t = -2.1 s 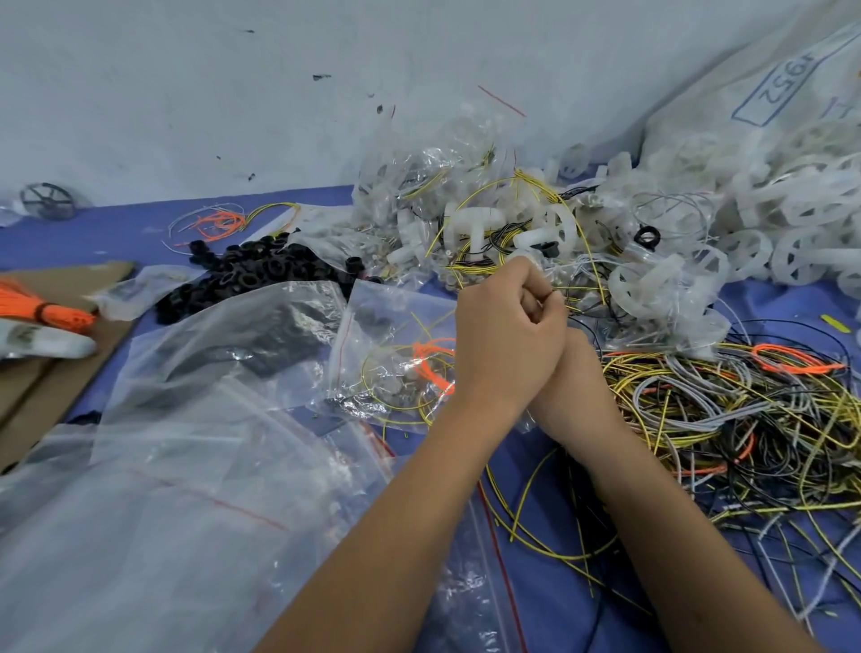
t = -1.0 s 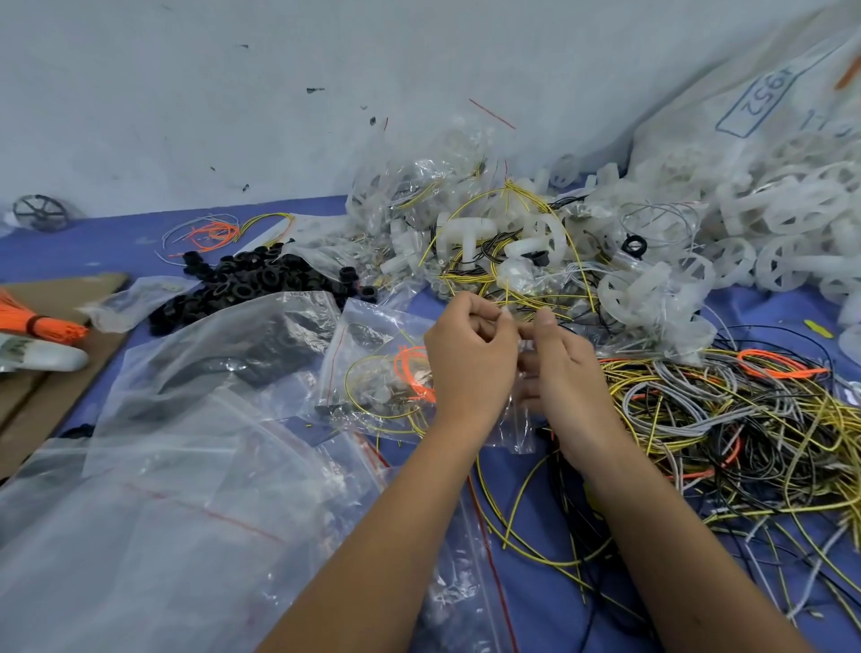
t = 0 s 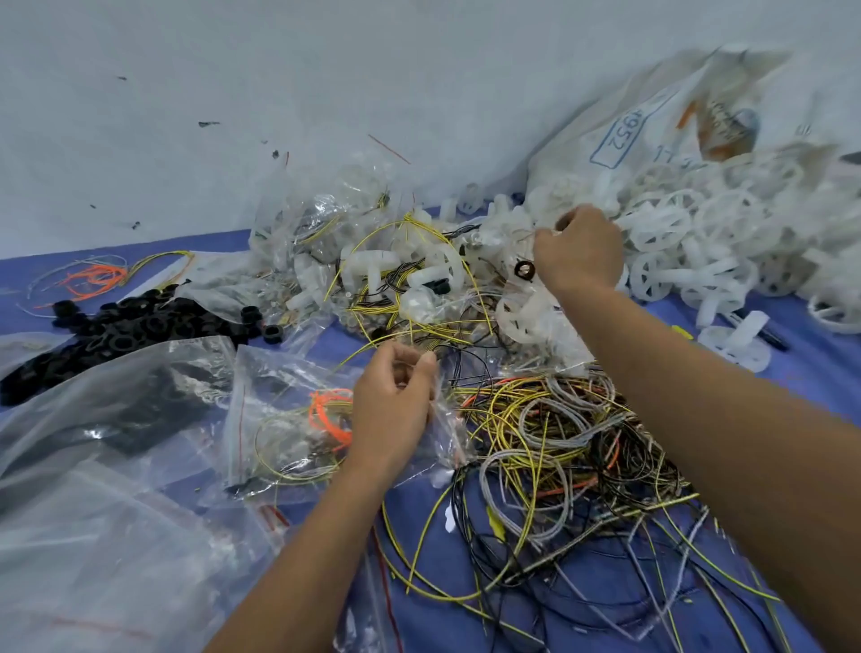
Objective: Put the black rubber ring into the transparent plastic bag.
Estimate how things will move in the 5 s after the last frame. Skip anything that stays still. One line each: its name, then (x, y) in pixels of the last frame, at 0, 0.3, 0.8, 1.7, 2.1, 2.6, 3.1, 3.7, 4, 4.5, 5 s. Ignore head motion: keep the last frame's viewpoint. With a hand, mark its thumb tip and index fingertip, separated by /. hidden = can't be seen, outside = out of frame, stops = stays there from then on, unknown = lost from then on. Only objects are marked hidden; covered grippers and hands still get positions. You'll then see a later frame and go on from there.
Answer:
transparent zip bag with parts: (323, 424) (324, 423) (324, 423) (309, 430) (301, 434) (301, 434) (305, 434) (289, 438) (290, 431) (305, 432) (313, 417)
thin gray wire coil: (540, 244) (543, 239) (550, 246) (578, 153) (428, 297) (441, 327) (470, 334) (441, 361) (447, 361) (438, 363) hidden
left hand: (428, 349)/(427, 363) (426, 354)/(426, 368) (426, 357)/(427, 371) (418, 362)/(407, 385) (400, 320)/(382, 292) (408, 339)/(422, 361) (423, 363)/(386, 353) (364, 345)/(364, 346) (367, 337)/(365, 344) (407, 349)/(401, 352) (447, 358)/(448, 358)
right hand: (548, 229)/(560, 234) (509, 242)/(580, 236) (547, 251)/(563, 255) (575, 169)/(571, 176) (466, 294)/(464, 299) (448, 342)/(445, 348) (475, 337)/(490, 330) (461, 368)/(453, 373) (472, 376)/(463, 386) (440, 373)/(436, 393) (430, 434)/(423, 450)

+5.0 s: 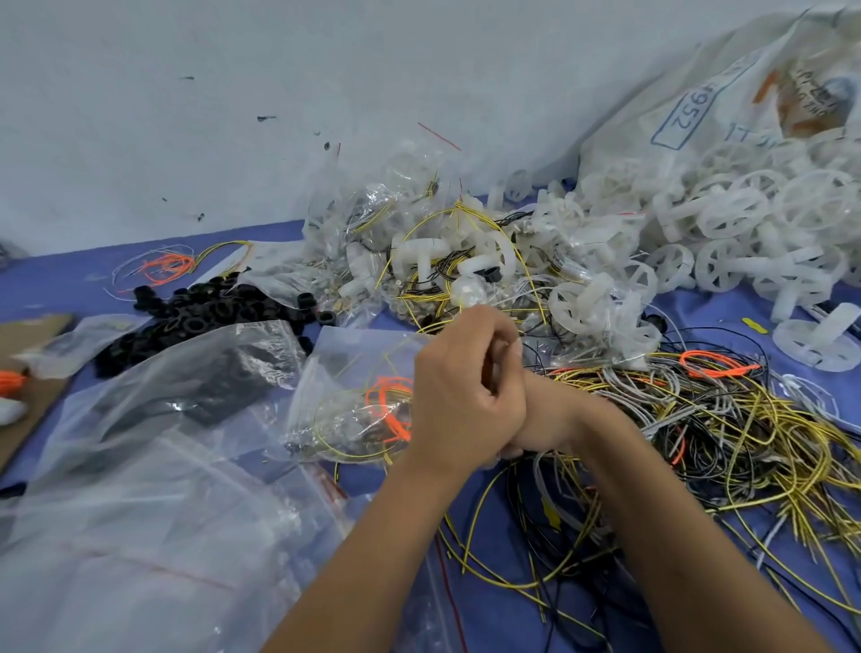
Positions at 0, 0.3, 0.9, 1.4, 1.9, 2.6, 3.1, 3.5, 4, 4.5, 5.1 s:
transparent zip bag with parts: (374, 397) (363, 399) (352, 405) (351, 399) (340, 408) (337, 404) (327, 419) (333, 419) (348, 417) (344, 421) (328, 420)
thin gray wire coil: hidden hidden hidden (363, 408) (356, 417) (338, 417) (314, 430) (314, 429) (322, 427) (325, 428) (309, 429)
white plastic spoked wheel: (583, 306) (583, 306) (583, 306) (583, 306) (583, 306) (583, 306) (583, 306) (562, 296) (556, 301) (490, 353) (448, 350)
left hand: (503, 345)/(505, 344) (474, 331)/(474, 329) (432, 322)/(428, 324) (464, 326)/(460, 325) (463, 327)/(460, 330) (422, 296)/(426, 305) (411, 348)/(370, 349) (433, 321)/(422, 314) (457, 363)/(443, 385) (454, 385)/(426, 373) (412, 342)/(409, 344)
right hand: (482, 421)/(477, 436) (471, 383)/(453, 393) (469, 398)/(466, 413) (435, 387)/(418, 353) (438, 396)/(428, 373) (441, 327)/(429, 353) (433, 380)/(430, 382) (567, 306)/(579, 275) (564, 290)/(570, 270) (523, 307)/(520, 330) (479, 354)/(471, 358)

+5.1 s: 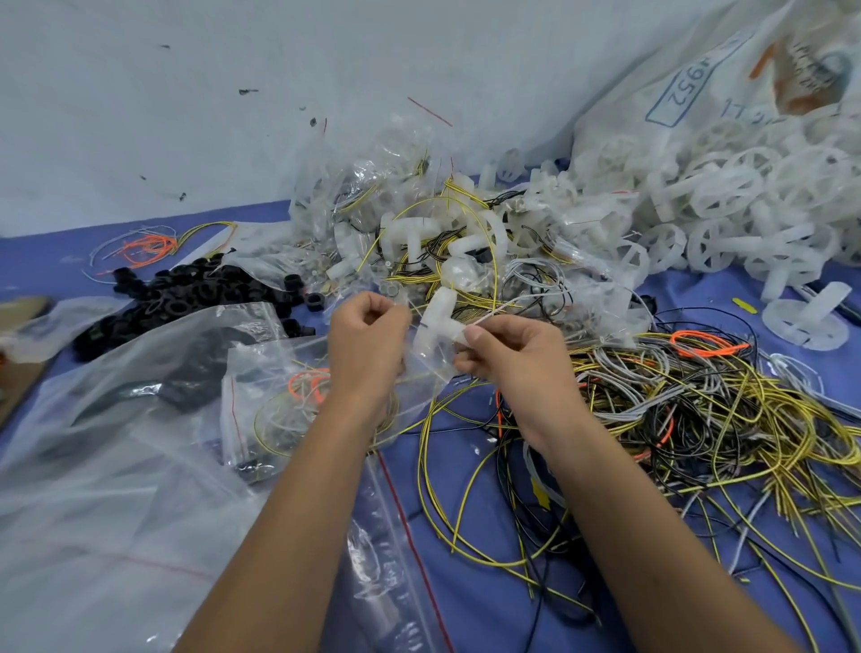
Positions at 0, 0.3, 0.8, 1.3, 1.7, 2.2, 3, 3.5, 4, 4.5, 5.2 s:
transparent zip bag with parts: (316, 401) (315, 394) (349, 369) (349, 369) (358, 376) (361, 378) (328, 387) (316, 387) (329, 379) (399, 386) (398, 354)
white plastic spoked wheel: (439, 330) (439, 369) (376, 370) (369, 376) (372, 374) (373, 374) (338, 386) (330, 380) (319, 393) (347, 386) (379, 378)
white plastic spoked wheel: (624, 264) (624, 264) (624, 264) (624, 264) (624, 264) (640, 256) (611, 218) (438, 337) (357, 366) (377, 360) (403, 353)
left hand: (401, 322)/(398, 324) (424, 306)/(418, 312) (487, 307)/(473, 318) (488, 306)/(471, 319) (467, 321)/(456, 347) (471, 330)/(462, 350) (414, 323)/(416, 343) (403, 279)/(409, 309) (457, 270)/(445, 302) (414, 280)/(410, 322) (335, 297)/(328, 347)
right hand: (470, 333)/(462, 337) (447, 368)/(445, 357) (448, 365)/(431, 336) (443, 374)/(415, 344) (576, 272)/(568, 272) (639, 269)/(631, 275) (645, 210)/(649, 216) (462, 327)/(459, 328) (444, 384)/(425, 361) (445, 340)/(431, 382) (441, 324)/(462, 293)

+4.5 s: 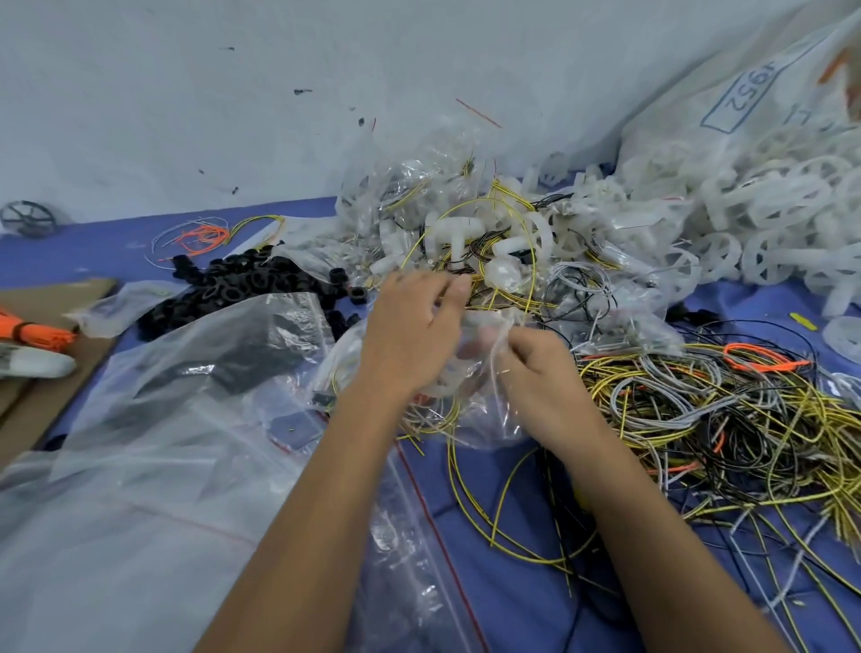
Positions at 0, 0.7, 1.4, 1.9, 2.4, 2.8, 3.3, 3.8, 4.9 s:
transparent zip bag with parts: (444, 380) (442, 349) (439, 348) (471, 364) (428, 303) (438, 376) (444, 338) (452, 336) (438, 430)
white plastic spoked wheel: (395, 376) (424, 371) (419, 381) (447, 405) (409, 327) (414, 403) (433, 369) (440, 390) (403, 488)
white plastic spoked wheel: (423, 353) (447, 348) (450, 362) (471, 391) (440, 303) (457, 367) (457, 332) (461, 336) (430, 424)
left hand: (464, 277)/(458, 318) (383, 291)/(375, 339) (431, 272)/(424, 299) (484, 310)/(491, 323) (386, 208)/(405, 240) (409, 294)/(413, 298) (390, 242)/(391, 253) (369, 255)/(369, 258) (380, 304)/(377, 323)
right hand: (491, 337)/(476, 378) (488, 321)/(510, 292) (510, 317)/(528, 296) (562, 279)/(542, 259) (578, 313)/(581, 304) (539, 287)/(507, 313) (446, 373)/(462, 321) (459, 383)/(459, 326) (495, 319)/(482, 341)

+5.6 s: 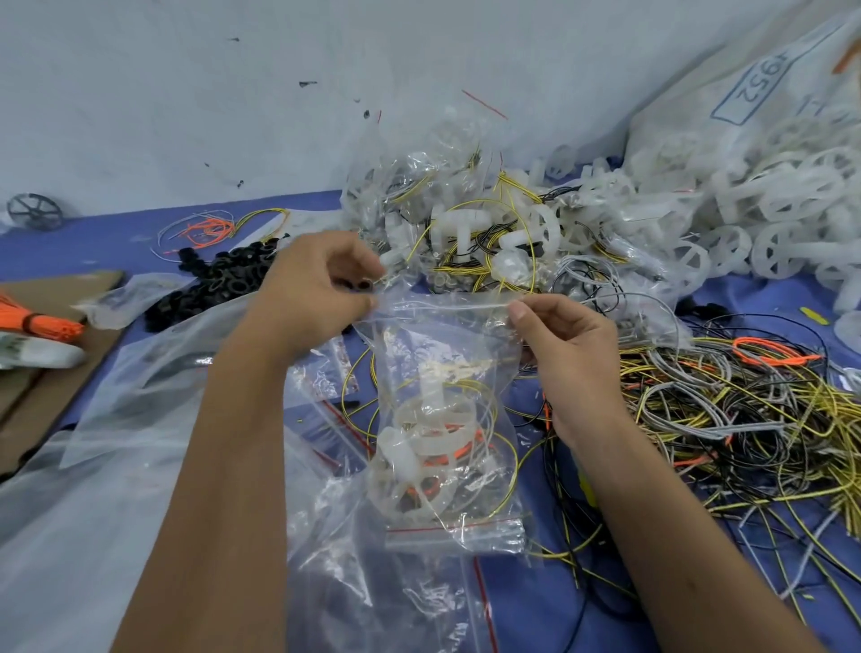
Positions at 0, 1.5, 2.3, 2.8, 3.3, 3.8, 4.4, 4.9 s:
left hand: (376, 302)/(378, 282) (479, 316)/(479, 317) (465, 319)/(460, 322) (473, 324)/(472, 326) (464, 329)/(462, 330) (447, 332)/(446, 332) (400, 320)/(391, 300) (393, 322)/(383, 294)
right hand: (512, 307)/(511, 306) (495, 319)/(491, 318) (487, 323)/(486, 324) (485, 327)/(488, 333) (478, 332)/(479, 332) (477, 337)/(478, 333) (500, 316)/(503, 307) (499, 319)/(516, 288)

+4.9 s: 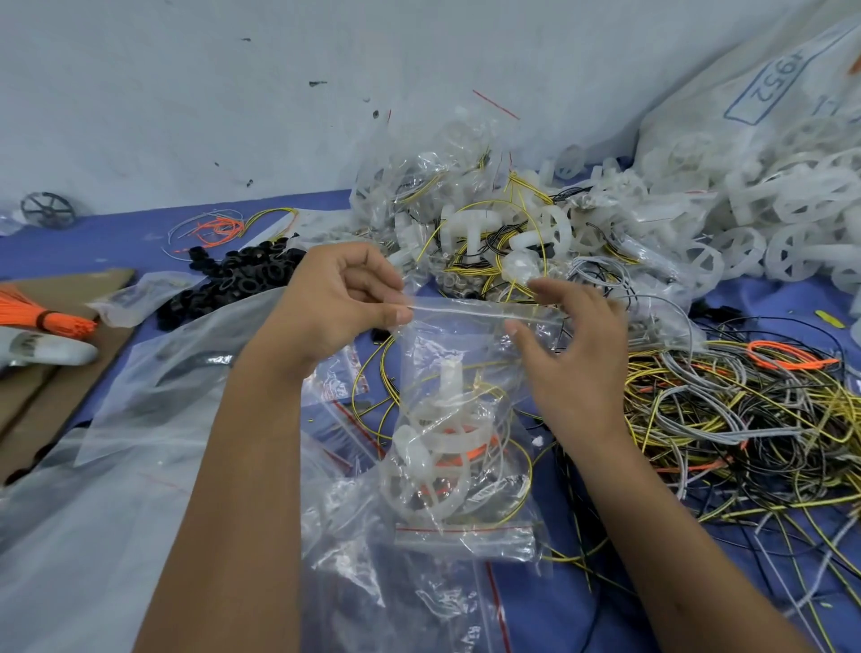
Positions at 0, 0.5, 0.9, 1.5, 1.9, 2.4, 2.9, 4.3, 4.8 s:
left hand: (405, 322)/(395, 294) (398, 314)/(397, 303) (409, 311)/(402, 307) (404, 313)/(402, 303) (395, 319)/(394, 305) (410, 325)/(407, 315) (411, 320)/(411, 315) (410, 324)/(406, 317) (396, 342)/(395, 322)
right hand: (511, 320)/(529, 288) (502, 330)/(505, 321) (465, 319)/(475, 292) (407, 309)/(417, 311) (436, 320)/(435, 314) (433, 321)/(435, 318) (426, 322)/(427, 318) (440, 313)/(446, 316) (482, 323)/(482, 328)

